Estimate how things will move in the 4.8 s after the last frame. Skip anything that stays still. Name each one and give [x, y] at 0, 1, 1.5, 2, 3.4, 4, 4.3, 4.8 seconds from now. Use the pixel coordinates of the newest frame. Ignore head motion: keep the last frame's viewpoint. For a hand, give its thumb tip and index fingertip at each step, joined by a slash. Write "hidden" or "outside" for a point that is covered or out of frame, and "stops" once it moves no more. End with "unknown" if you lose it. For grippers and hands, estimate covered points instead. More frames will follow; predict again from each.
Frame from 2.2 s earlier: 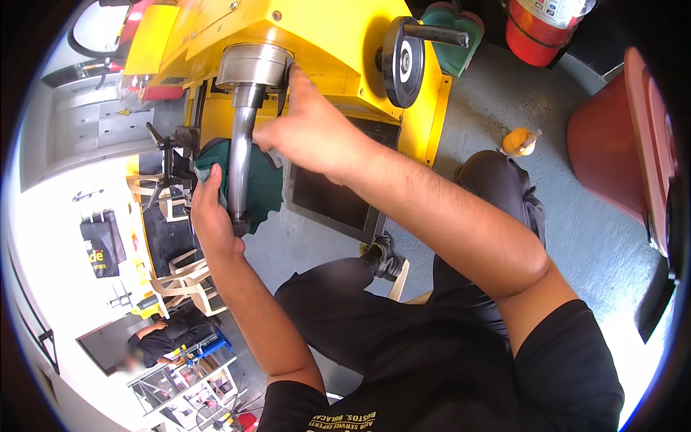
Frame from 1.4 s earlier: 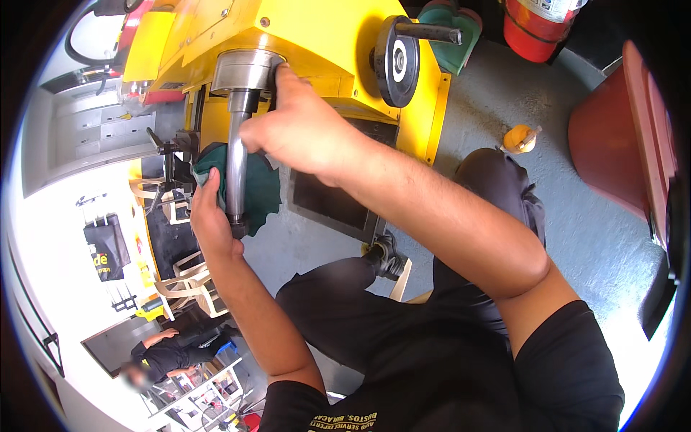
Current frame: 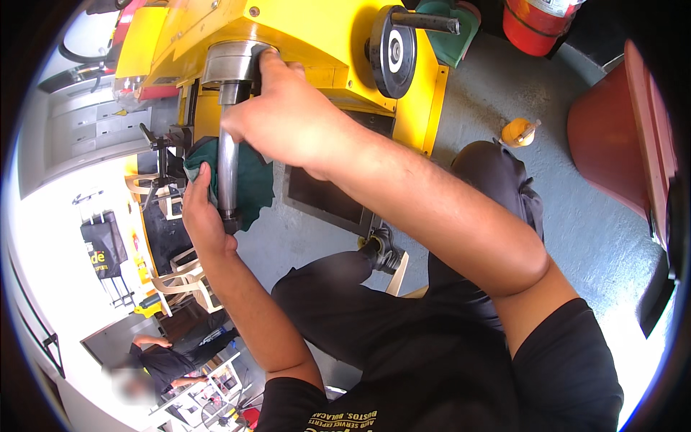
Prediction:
green cloth rag: [240, 181] [239, 182] [255, 158] [238, 168] hidden [226, 173] [235, 171] [229, 174]
dark gray sandpaper: [256, 76] [261, 81] [285, 91] [269, 89] [230, 75] [226, 108] [228, 98] [225, 100]
left hand: [202, 165]/[209, 161] [207, 167]/[216, 164] [234, 149]/[247, 149] [215, 158]/[228, 150] unknown
right hand: [233, 128]/[280, 57] [241, 132]/[271, 69] [275, 118]/[286, 59] [256, 140]/[281, 61] [264, 135]/[229, 76] [256, 126]/[223, 71] [251, 119]/[228, 68] [250, 129]/[238, 60]

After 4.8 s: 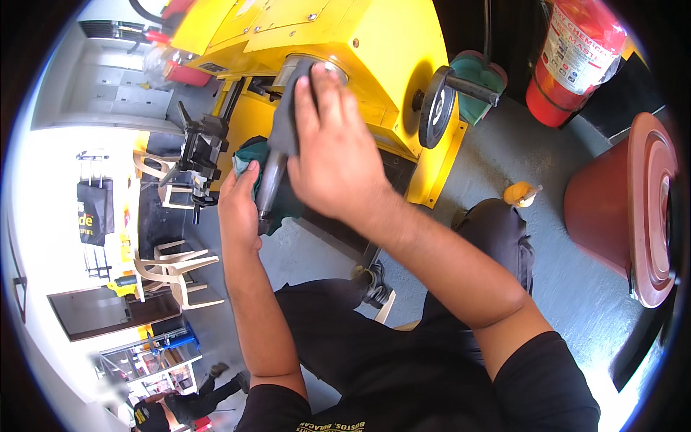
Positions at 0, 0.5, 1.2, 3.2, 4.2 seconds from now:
green cloth rag: [263, 179] [256, 172] [264, 179] hidden [282, 183]
dark gray sandpaper: [289, 110] [295, 111] [320, 111] hidden [321, 103]
left hand: [253, 162]/[255, 155] [250, 162]/[255, 157] [248, 164]/[252, 158] [257, 137]/[268, 135] [259, 161]/[268, 159]
right hand: [303, 144]/[312, 78] [298, 154]/[316, 90] [290, 159]/[338, 92] [44, 232]/[45, 157] [314, 121]/[344, 81]

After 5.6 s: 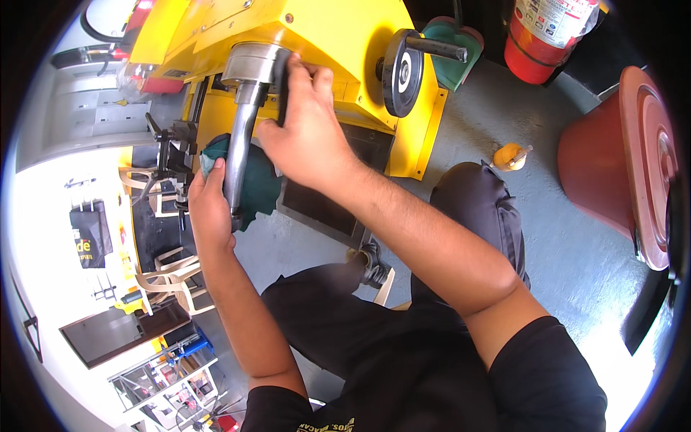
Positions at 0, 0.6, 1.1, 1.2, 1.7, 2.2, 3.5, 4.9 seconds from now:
green cloth rag: [248, 181] [246, 173] [154, 430] outside [189, 402] [186, 191] [232, 194] [228, 207]
dark gray sandpaper: [282, 89] [310, 90] [299, 80] [306, 77] [300, 85] [292, 100] [274, 92] [254, 91]
left hand: [214, 163]/[221, 158] [225, 160]/[234, 167] [142, 430]/[112, 389] outside/[139, 428] [178, 419]/[172, 405] [156, 192]/[152, 188] [193, 164]/[213, 158] [197, 164]/[213, 161]
right hand: [265, 127]/[300, 68] [294, 117]/[307, 62] [294, 106]/[303, 55] [294, 105]/[304, 54] [289, 119]/[296, 59] [274, 135]/[297, 70] [250, 139]/[289, 78] [241, 136]/[278, 69]

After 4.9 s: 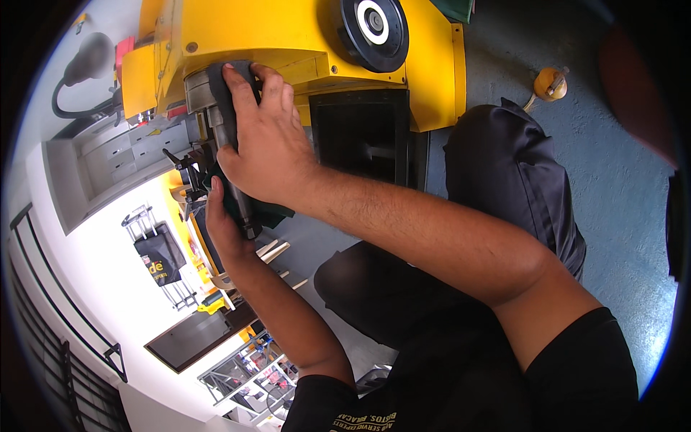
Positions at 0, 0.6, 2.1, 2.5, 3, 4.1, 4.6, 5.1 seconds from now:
green cloth rag: [255, 207] [254, 205] [264, 184] [263, 185] [264, 181] [263, 186] [264, 197] [265, 182]
dark gray sandpaper: [225, 99] [223, 98] [245, 86] [258, 98] [260, 92] [248, 80] [244, 88] [259, 90]
left hand: [211, 179]/[229, 169] [212, 178]/[230, 170] [223, 170]/[236, 161] stops
right hand: [232, 145]/[238, 69] [232, 144]/[239, 68] [258, 122]/[255, 62] [260, 130]/[268, 77] [250, 132]/[267, 82] [247, 142]/[262, 77] [245, 148]/[268, 82] [257, 117]/[259, 87]

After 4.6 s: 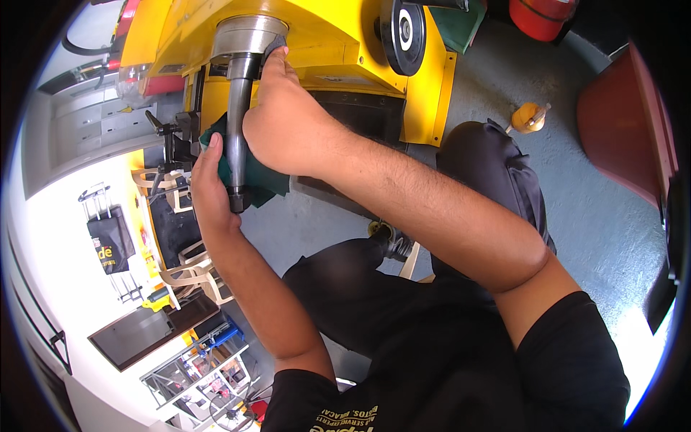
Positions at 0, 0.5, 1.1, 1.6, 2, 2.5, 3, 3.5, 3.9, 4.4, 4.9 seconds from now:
green cloth rag: [253, 173] [256, 157] [260, 157] [262, 153] [258, 155] [265, 152] [260, 152] [266, 151] [276, 128] [293, 138] [279, 162]
dark gray sandpaper: [271, 52] [285, 58] [299, 84] [296, 68] [315, 52] [281, 61] [284, 63] [300, 60] [346, 26] [298, 38] [294, 50]
left hand: [212, 135]/[225, 131] [213, 134]/[226, 129] [217, 133]/[232, 130] [218, 132]/[235, 130] [219, 132]/[236, 130] [224, 131]/[240, 129] [231, 130]/[242, 130] [239, 123]/[254, 130] [269, 90]/[275, 104] [267, 102]/[267, 117] [254, 115]/[261, 135]
right hand: [255, 110]/[292, 54] [277, 82]/[282, 57] [275, 66]/[273, 63] [294, 49]/[297, 50] [284, 41]/[277, 40] [278, 52]/[288, 48] [286, 49]/[288, 47] [301, 36]/[280, 32] [338, 8]/[323, 5] [280, 14]/[281, 13] [282, 24]/[263, 22]

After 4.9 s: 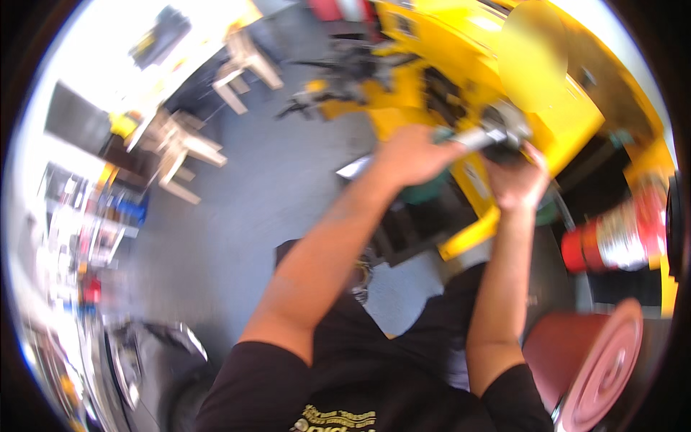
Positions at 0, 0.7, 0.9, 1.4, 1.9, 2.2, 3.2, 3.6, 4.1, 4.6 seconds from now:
green cloth rag: [425, 181] [437, 173] [434, 171] [434, 172] [437, 174] [441, 174] [438, 176] stops
dark gray sandpaper: [503, 153] [504, 155] [494, 151] [492, 152] [494, 160] [494, 159] [493, 154] [483, 122] [498, 152] [495, 156]
right hand: [522, 144]/[509, 120] [521, 147]/[514, 133] [503, 145]/[498, 136] [509, 151]/[505, 142] [509, 162]/[504, 133] [514, 168]/[495, 124] [534, 154]/[503, 120] [533, 160]/[502, 107] [527, 141]/[506, 120] [535, 147]/[511, 125]

